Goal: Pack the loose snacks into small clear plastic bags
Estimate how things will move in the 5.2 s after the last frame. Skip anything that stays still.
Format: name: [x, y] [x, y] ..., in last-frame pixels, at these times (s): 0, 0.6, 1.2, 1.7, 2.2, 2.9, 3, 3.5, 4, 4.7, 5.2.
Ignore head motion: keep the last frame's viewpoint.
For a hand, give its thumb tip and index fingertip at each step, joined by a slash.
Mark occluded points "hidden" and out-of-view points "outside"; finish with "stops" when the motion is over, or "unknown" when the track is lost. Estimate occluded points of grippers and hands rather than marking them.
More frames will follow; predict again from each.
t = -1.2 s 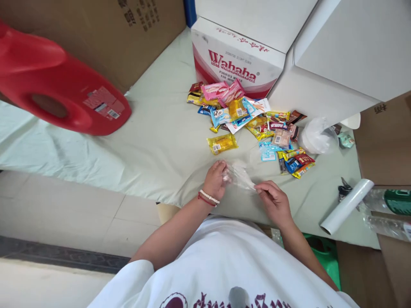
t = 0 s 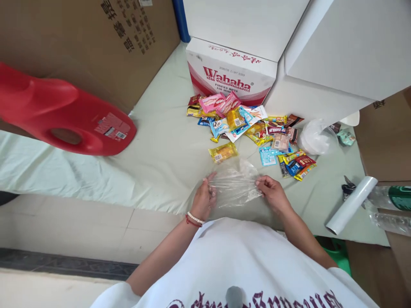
clear plastic bag: [234, 185] [239, 189] [239, 186] [242, 188] [242, 188] [234, 192] [234, 193] [236, 187] [242, 185] [244, 189] [244, 190]
yellow snack packet: [235, 119] [235, 119] [235, 119] [235, 119] [243, 138] [234, 190] [234, 190] [234, 190] [233, 188] [235, 185] [236, 184]
left hand: [206, 175]/[216, 174] [228, 188]/[232, 182] [232, 198]/[222, 176] [221, 197]/[222, 181] [225, 201]/[217, 177] [208, 225]/[215, 209] [205, 218]/[209, 215] [205, 189]/[209, 191] [221, 171]/[219, 175] [224, 172]/[210, 155] [231, 166]/[223, 156]
right hand: [254, 182]/[255, 184] [240, 169]/[245, 167] [259, 165]/[259, 164] [267, 143]/[268, 139] [251, 146]/[242, 133] [255, 215]/[250, 215] [258, 217]/[252, 214] [257, 210]/[253, 207] [254, 205]/[260, 191] [242, 163]/[250, 155] [250, 160]/[250, 161]

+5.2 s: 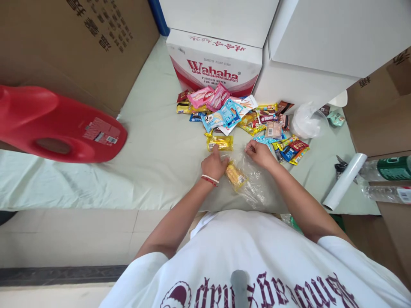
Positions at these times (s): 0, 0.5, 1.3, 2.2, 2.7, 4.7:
clear plastic bag: [243, 180] [239, 173] [236, 169] [242, 163] [253, 165] [326, 111]
yellow snack packet: [235, 175] [229, 169] [234, 167] [242, 161] [253, 165] [326, 111]
left hand: [227, 158]/[219, 150] [217, 157]/[219, 162] [237, 172]/[229, 161] [233, 167]/[238, 159] [228, 186]/[225, 170] [199, 189]/[202, 187]
right hand: [246, 150]/[246, 151] [229, 185]/[222, 180] [244, 167]/[240, 166] [246, 161]/[244, 164] [263, 170]/[266, 165] [340, 105]/[336, 104]

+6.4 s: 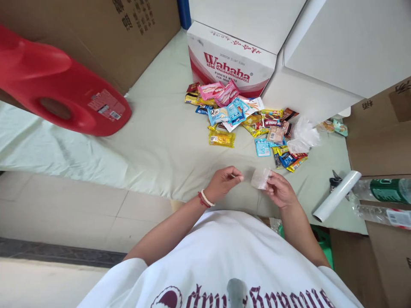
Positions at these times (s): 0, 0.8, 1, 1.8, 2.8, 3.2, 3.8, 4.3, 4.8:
clear plastic bag: [261, 178] [242, 169] [241, 169] [237, 170] [236, 175] [245, 182] [241, 177] [235, 175] [235, 175]
left hand: [246, 177]/[241, 181] [234, 169]/[229, 172] [236, 171]/[231, 174] [224, 170]/[220, 172] [244, 179]/[240, 181] [235, 172]/[228, 177] [245, 185]/[242, 189] [243, 188]/[239, 191] [241, 188]/[234, 190]
right hand: [264, 180]/[264, 180] [254, 181]/[261, 166] [248, 180]/[244, 175] [264, 181]/[269, 194] [241, 182]/[242, 184] [250, 175]/[251, 176] [257, 178]/[259, 176] [241, 181]/[242, 185] [241, 180]/[243, 184]

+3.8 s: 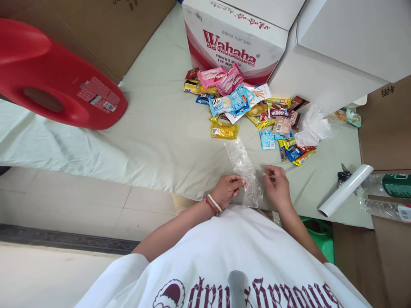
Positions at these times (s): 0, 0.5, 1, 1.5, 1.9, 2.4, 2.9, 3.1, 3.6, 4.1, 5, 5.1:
clear plastic bag: [245, 172] [238, 170] [239, 170] [241, 169] [242, 172] [241, 177] [246, 171] [247, 171] [248, 175] [247, 172] [234, 174] [231, 169]
left hand: [249, 180]/[246, 184] [247, 183]/[243, 186] [245, 183]/[238, 185] [227, 176]/[222, 181] [232, 171]/[221, 173] [228, 175]/[232, 170] [230, 167]/[232, 154] [231, 169]/[232, 153] [239, 172]/[243, 172] [252, 162]/[250, 163] [203, 144]/[201, 146] [196, 140]/[194, 140]
right hand: [262, 172]/[264, 170] [245, 176]/[246, 180] [245, 175]/[247, 179] [256, 173]/[257, 178] [252, 185]/[252, 176] [253, 187]/[249, 180] [262, 192]/[258, 189] [263, 170]/[262, 165] [263, 167]/[258, 160] [256, 172]/[251, 163] [272, 156]/[273, 159] [267, 153]/[270, 156]

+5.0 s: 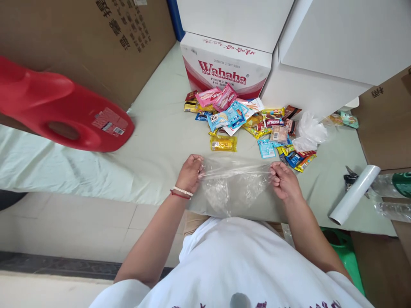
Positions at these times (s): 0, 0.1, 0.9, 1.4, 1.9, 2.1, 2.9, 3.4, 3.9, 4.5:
clear plastic bag: [234, 184] [232, 180] [229, 177] [230, 177] [234, 184] [236, 182] [229, 186] stops
light blue snack packet: [218, 120] [218, 120] [218, 120] [218, 120] [218, 120] [218, 120] [218, 120] [218, 120] [216, 120] [224, 182]
left hand: [204, 158]/[202, 159] [197, 154]/[195, 154] [224, 173]/[222, 181] [201, 187]/[206, 179] [210, 182]/[202, 195] [218, 203]/[218, 186] [211, 190]/[202, 198] [205, 209]/[213, 186] [210, 204]/[205, 202] [200, 201]/[210, 185]
right hand: [271, 164]/[273, 166] [266, 161]/[270, 164] [243, 178]/[246, 179] [260, 184]/[262, 183] [271, 199]/[268, 190] [275, 178]/[274, 173] [251, 241]/[246, 244] [248, 178]/[246, 165] [220, 125]/[214, 111] [225, 191]/[220, 173]

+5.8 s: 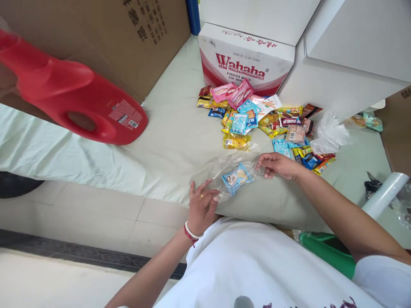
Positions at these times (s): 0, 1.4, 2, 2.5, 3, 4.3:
clear plastic bag: [236, 175] [230, 184] [246, 173] [239, 175] [260, 169] [376, 114]
light blue snack packet: [236, 178] [234, 181] [245, 172] [238, 174] [260, 170] [376, 114]
left hand: [215, 198]/[219, 202] [202, 186]/[201, 185] [244, 181]/[248, 182] [239, 179]/[231, 171] [259, 191]/[255, 169] [217, 186]/[219, 183]
right hand: [256, 165]/[259, 167] [246, 190]/[234, 190] [254, 188]/[246, 190] [249, 175]/[245, 176] [262, 176]/[260, 168] unknown

